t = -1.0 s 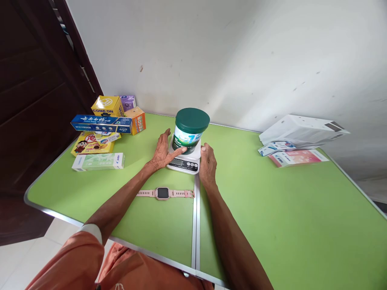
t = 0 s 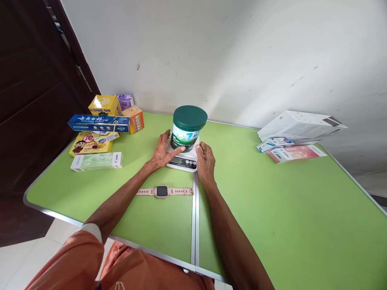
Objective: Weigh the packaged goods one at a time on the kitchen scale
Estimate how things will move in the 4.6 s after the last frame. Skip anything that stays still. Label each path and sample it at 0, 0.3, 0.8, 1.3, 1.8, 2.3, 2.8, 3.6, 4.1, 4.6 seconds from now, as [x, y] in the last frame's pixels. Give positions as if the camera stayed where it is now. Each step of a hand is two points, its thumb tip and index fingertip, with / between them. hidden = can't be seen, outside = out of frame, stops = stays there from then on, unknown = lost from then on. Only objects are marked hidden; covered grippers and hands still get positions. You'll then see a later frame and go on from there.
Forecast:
green lidded tub: [187, 128] [187, 128] [187, 128] [187, 128] [187, 128] [187, 128] [187, 128] [187, 128] [190, 128] [204, 126]
left hand: [185, 148]/[171, 130] [184, 149]/[174, 134] [184, 149]/[173, 134] [185, 149]/[173, 134] [184, 150]/[174, 134] [185, 150]/[174, 134] [183, 149]/[173, 135] [182, 150]/[173, 135] [185, 151]/[174, 136] [198, 148]/[187, 128]
right hand: [198, 146]/[197, 145] [194, 146]/[197, 144] [195, 146]/[196, 144] [194, 147]/[197, 144] [193, 147]/[197, 144] [193, 147]/[197, 144] [193, 146]/[196, 143] [193, 146]/[196, 143] [197, 146]/[195, 140] [207, 144]/[204, 136]

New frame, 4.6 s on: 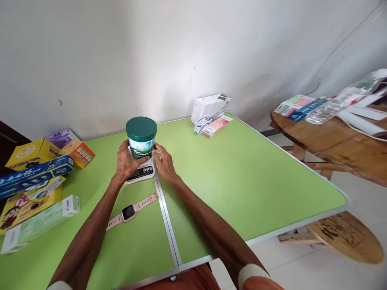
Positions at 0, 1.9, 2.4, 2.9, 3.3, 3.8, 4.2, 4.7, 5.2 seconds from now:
green lidded tub: [141, 138] hidden hidden [227, 128] stops
blue toothpaste box: [35, 176] [35, 176] [53, 174] [83, 165] [142, 155] [144, 153] [142, 153] [138, 155] [138, 154]
left hand: [149, 156]/[133, 143] [64, 184]/[40, 175] [43, 189]/[26, 179] [72, 185]/[53, 173] [128, 167]/[120, 156] [132, 163]/[125, 153] [131, 157]/[119, 146] [118, 159]/[105, 155] [117, 160]/[108, 155]

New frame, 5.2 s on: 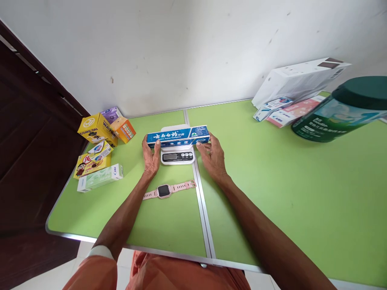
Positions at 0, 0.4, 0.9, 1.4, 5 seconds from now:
blue toothpaste box: [178, 136] [178, 137] [178, 137] [183, 138] [299, 146]
pale green and white box: [100, 177] [100, 177] [100, 177] [100, 177] [155, 153]
left hand: [157, 139]/[148, 133] [158, 140]/[147, 134] [159, 141]/[148, 134] [162, 140]/[151, 134] [147, 169]/[137, 161]

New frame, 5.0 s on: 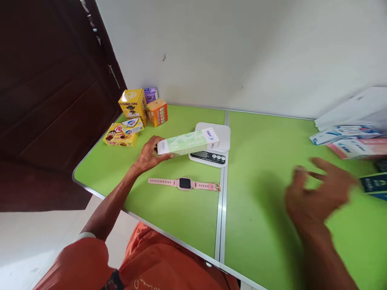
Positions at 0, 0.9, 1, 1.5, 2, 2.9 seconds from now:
pale green and white box: [187, 143] [216, 134] stops
left hand: [175, 155]/[165, 145] [201, 140]/[185, 123] [200, 139]/[184, 124] [197, 139]/[189, 127] stops

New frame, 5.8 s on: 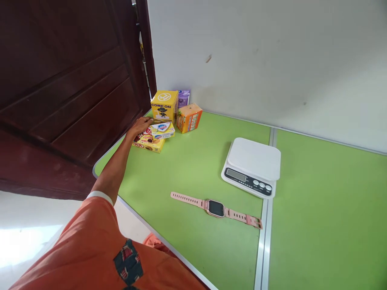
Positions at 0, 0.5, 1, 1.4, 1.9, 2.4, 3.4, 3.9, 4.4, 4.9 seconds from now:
white and yellow soap box: [162, 129] [162, 129] [184, 137] [254, 150] [257, 151] [257, 151] [257, 151] [256, 151] [252, 147] [301, 160]
left hand: [153, 121]/[154, 125] [166, 126]/[159, 119] [188, 145]/[181, 134] [246, 161]/[241, 143] [260, 158]/[245, 131] [246, 153]/[234, 133] [253, 159]/[238, 136] [252, 162]/[238, 137] [251, 157]/[236, 138] [293, 171]/[278, 144]

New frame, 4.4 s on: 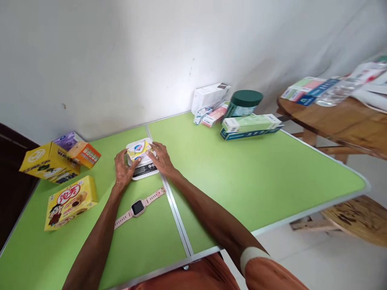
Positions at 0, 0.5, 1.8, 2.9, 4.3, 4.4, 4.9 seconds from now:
white and yellow soap box: [139, 150] [156, 143] [250, 116] stops
flat yellow snack box: [71, 202] [71, 202] [71, 202] [85, 196] [139, 150] stops
left hand: [140, 157]/[129, 150] [156, 151]/[144, 141] [212, 147]/[204, 131] [86, 210]/[73, 182] [141, 161]/[130, 141] [140, 162]/[125, 139] [140, 166]/[120, 150]
right hand: [144, 150]/[145, 146] [162, 146]/[161, 140] [241, 131]/[254, 119] [165, 155]/[166, 150] [149, 150]/[149, 141] [151, 150]/[152, 144] [160, 147]/[157, 145]

